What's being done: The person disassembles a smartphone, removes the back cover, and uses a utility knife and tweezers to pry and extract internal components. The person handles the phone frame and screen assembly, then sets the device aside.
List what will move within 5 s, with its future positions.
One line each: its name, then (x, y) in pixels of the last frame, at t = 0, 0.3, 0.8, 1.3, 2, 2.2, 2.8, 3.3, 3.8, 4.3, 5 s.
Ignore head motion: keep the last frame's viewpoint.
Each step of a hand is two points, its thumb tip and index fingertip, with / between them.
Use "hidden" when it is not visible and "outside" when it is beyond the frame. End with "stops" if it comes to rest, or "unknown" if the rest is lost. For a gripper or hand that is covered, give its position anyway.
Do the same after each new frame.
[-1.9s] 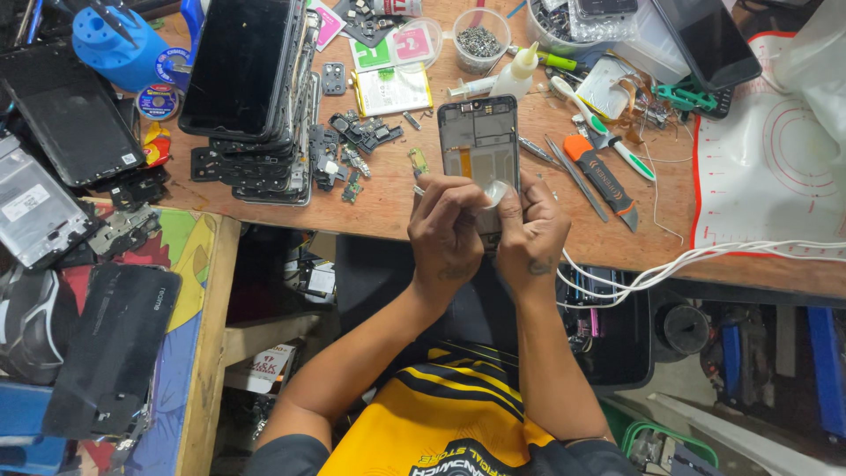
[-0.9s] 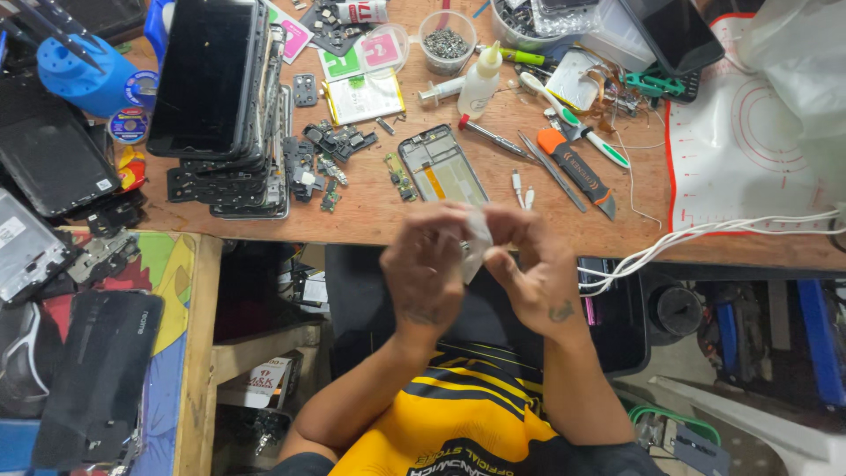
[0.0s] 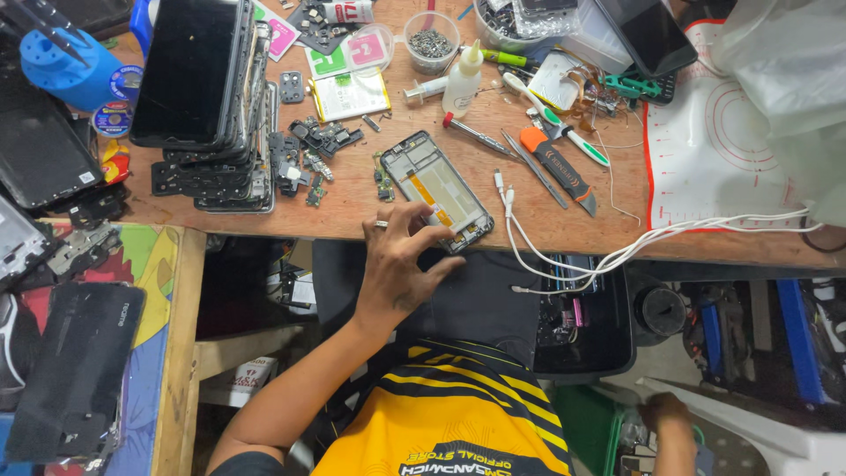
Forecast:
grey phone midframe: (436, 192) (432, 183) (421, 164) (427, 160) (416, 150) (421, 154) (425, 149) (411, 180) (416, 188) (404, 200) (404, 202)
cracked phone screen: hidden hidden hidden hidden hidden (418, 150) (424, 147) (411, 179) (418, 179) (420, 190) (420, 190)
orange and black utility knife: (556, 168) (556, 168) (556, 168) (556, 168) (556, 168) (556, 168) (556, 168) (556, 166) (555, 164) (528, 137) (507, 136)
left hand: (461, 266)/(451, 237) (447, 247)/(435, 220) (418, 233)/(388, 203) (393, 181)/(388, 174) (391, 151)/(387, 108) (420, 140)/(393, 101) (398, 163)/(390, 111) (390, 171)/(389, 125) (452, 194)/(394, 131) (434, 223)/(409, 151) (443, 211)/(403, 153)
right hand: (634, 399)/(641, 398) (544, 346)/(545, 329) (457, 193)/(451, 157) (461, 198)/(459, 154) (441, 185)/(429, 150) (442, 186)/(424, 175) (416, 202)/(444, 127) (515, 153)/(521, 136) (552, 179)/(565, 154) (490, 157)/(524, 143) (473, 159)/(503, 142)

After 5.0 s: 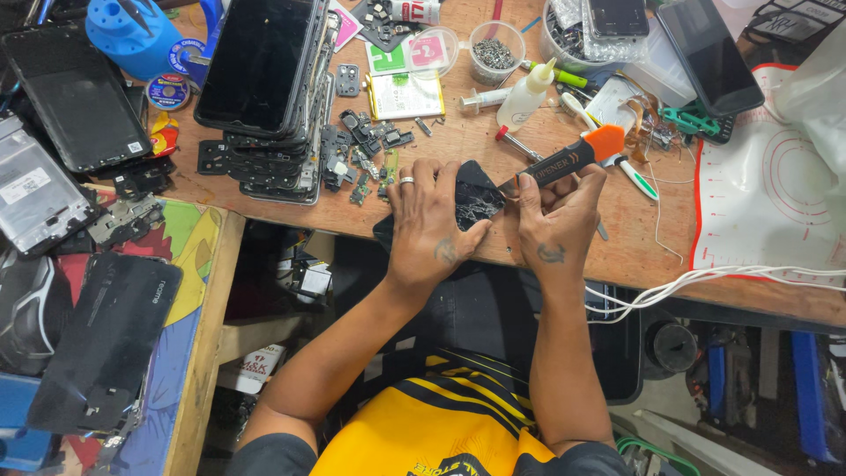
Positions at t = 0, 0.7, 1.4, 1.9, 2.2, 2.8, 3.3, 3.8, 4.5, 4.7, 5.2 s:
grey phone midframe: (447, 212) (446, 211) (457, 210) (453, 207) (456, 209) (456, 208) (453, 214) (452, 212) (452, 208) (453, 204) (479, 206)
orange and black utility knife: (567, 160) (565, 152) (585, 147) (586, 153) (585, 152) (585, 149) (576, 149) (584, 149) (591, 146) (557, 173) (565, 177)
left hand: (485, 226)/(454, 162) (484, 223)/(453, 160) (495, 231)/(474, 157) (491, 229)/(470, 152) (492, 232)/(474, 154) (489, 229)/(471, 157) (488, 236)/(472, 160) (489, 233)/(472, 158) (497, 230)/(472, 158) (505, 220)/(465, 154) (519, 220)/(489, 149)
right hand: (525, 177)/(559, 164) (521, 171)/(548, 158) (546, 167)/(560, 151) (540, 180)/(560, 153) (546, 184)/(563, 153) (528, 179)/(556, 156) (537, 188)/(541, 180) (533, 188)/(544, 179) (547, 173)/(553, 160) (529, 211)/(558, 166) (527, 270)/(523, 180)

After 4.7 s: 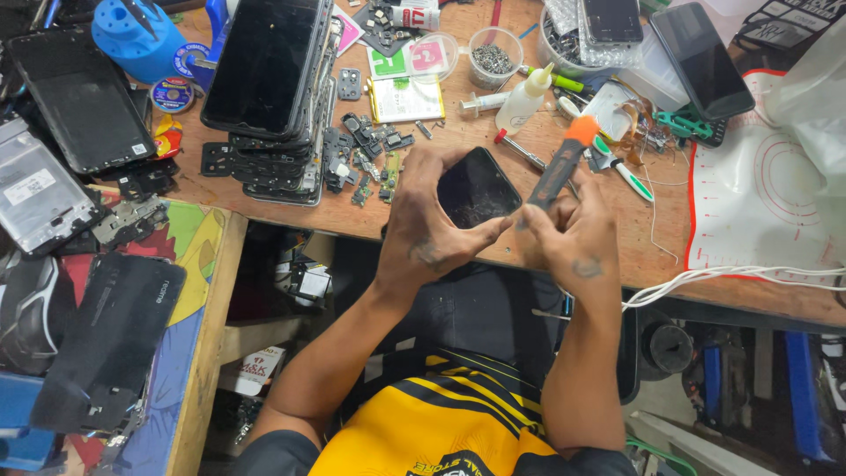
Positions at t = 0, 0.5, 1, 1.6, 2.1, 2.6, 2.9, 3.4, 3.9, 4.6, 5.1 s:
grey phone midframe: (456, 202) (484, 206) (491, 205) (513, 192) (534, 191) (524, 207) (530, 205) (476, 198) (470, 208) (456, 198) (449, 188)
cracked phone screen: (465, 196) (481, 201) (486, 198) (463, 181) (426, 177) (437, 164) (441, 170) hidden hidden hidden hidden
left hand: (507, 218)/(468, 153) (521, 217)/(491, 148) (520, 215)/(494, 143) (489, 189)/(460, 121) (425, 197)/(393, 99) (428, 162)/(429, 95) (449, 156)/(419, 89) (446, 146)/(472, 118) (443, 152)/(475, 135) (425, 135)/(469, 138) (413, 137)/(449, 118)
right hand: (530, 210)/(558, 166) (530, 266)/(526, 179) (496, 243)/(494, 180) (514, 215)/(500, 162) (545, 219)/(543, 153) (513, 243)/(525, 170) (520, 238)/(523, 173) (454, 215)/(501, 152) (466, 188)/(475, 173) (487, 213)/(492, 213) (506, 201)/(513, 192)

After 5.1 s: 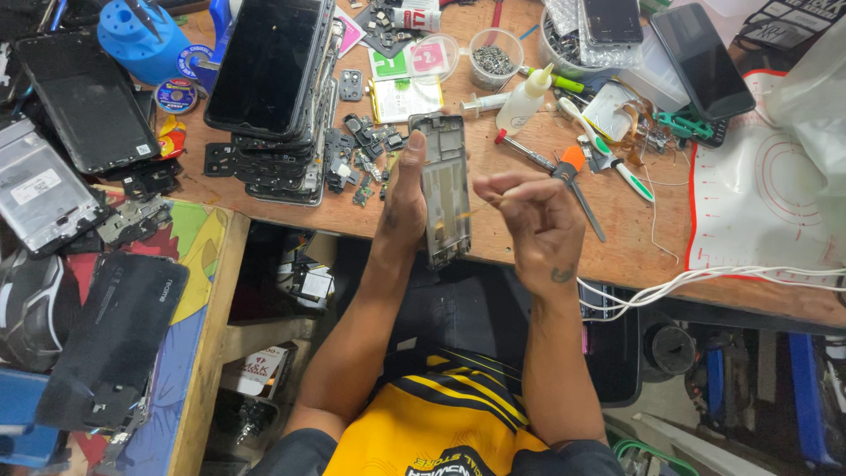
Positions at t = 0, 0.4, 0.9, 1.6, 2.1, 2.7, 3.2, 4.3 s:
grey phone midframe: (446, 189) (442, 183) (478, 189) (465, 193) (485, 196) (485, 196) (485, 196) (459, 187)
cracked phone screen: hidden (409, 144) (407, 186) (334, 197) (521, 240) outside hidden hidden
left hand: (411, 140)/(447, 122) (441, 144)/(410, 98) (423, 150)/(412, 114) (293, 168)/(303, 105) (490, 208)/(524, 167) (486, 268)/(478, 231) (476, 262)/(468, 245) (450, 227)/(415, 192)
right hand: (503, 202)/(509, 193) (454, 246)/(483, 184) (479, 252)/(479, 190) (488, 207)/(510, 172) (541, 270)/(541, 240) (687, 439)/(697, 439) (636, 432)/(647, 443) (503, 217)/(507, 207)

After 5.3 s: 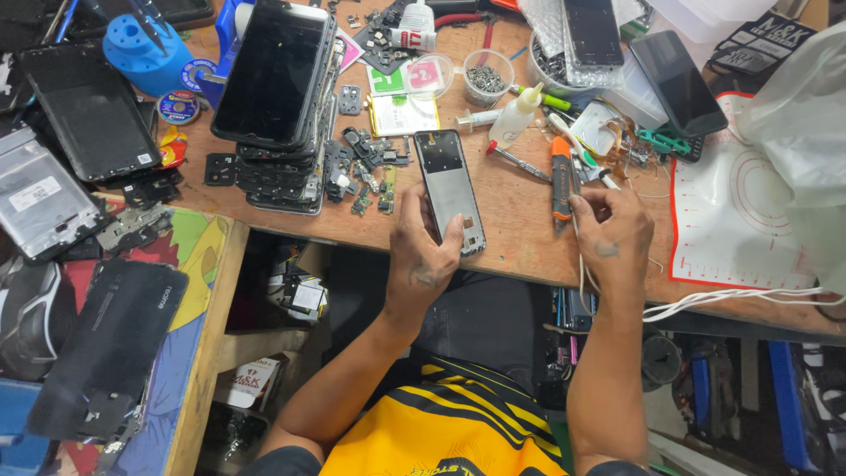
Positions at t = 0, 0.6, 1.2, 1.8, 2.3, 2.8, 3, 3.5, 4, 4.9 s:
grey phone midframe: (449, 192) (449, 205) (444, 207) (444, 207) (440, 215) (449, 193) (452, 189) (453, 191) (457, 183) (454, 183)
metal tweezers: (578, 182) (580, 194) (488, 253) (506, 237) (495, 245) (525, 217) (545, 237) (519, 275) (517, 236) (493, 245)
left hand: (460, 216)/(443, 189) (453, 237)/(419, 194) (456, 231)/(450, 231) (386, 232)/(387, 264) (440, 257)/(408, 210) (456, 204)/(459, 184) (457, 202)/(455, 181) (461, 201)/(442, 160) (464, 199)/(445, 154) (461, 200)/(435, 150)
right hand: (575, 200)/(585, 196) (583, 211)/(587, 197) (497, 271)/(495, 258) (502, 247)/(507, 232) (476, 240)/(484, 221) (523, 229)/(522, 203) (532, 250)/(535, 214) (517, 265)/(511, 256) (493, 250)/(495, 224) (480, 256)/(471, 243)

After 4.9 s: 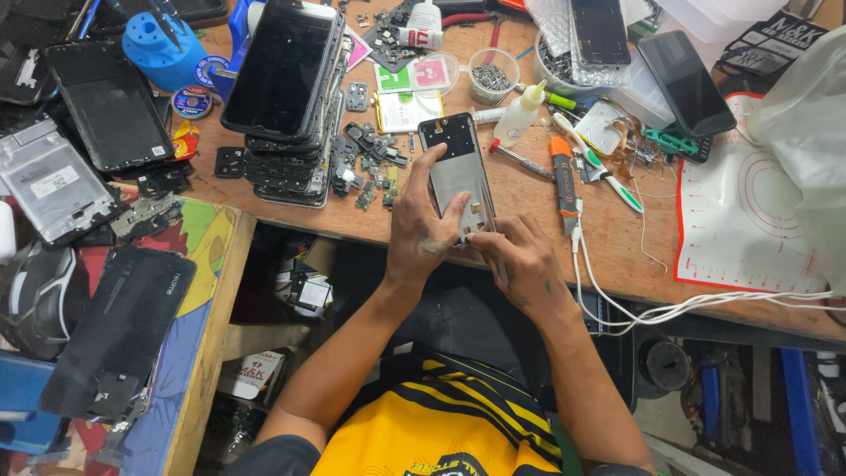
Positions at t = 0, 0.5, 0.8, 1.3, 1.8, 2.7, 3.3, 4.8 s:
grey phone midframe: (459, 177) (459, 179) (451, 181) (448, 162) (450, 170) (451, 173) (447, 164) (438, 169)
metal tweezers: (497, 241) (498, 239) (505, 228) (535, 241) (501, 223) (510, 225) (538, 222) (521, 221)
left hand: (466, 195)/(441, 145) (469, 193)/(441, 143) (461, 190)/(430, 137) (451, 176)/(395, 120) (449, 180)/(403, 126) (449, 178)/(408, 126) (448, 180)/(399, 129) (443, 195)/(386, 156)
right hand: (484, 250)/(475, 237) (489, 250)/(481, 236) (493, 242)/(489, 233) (522, 247)/(513, 230) (487, 242)/(470, 220) (494, 238)/(490, 231) (512, 221)/(517, 215) (495, 211)/(495, 221)

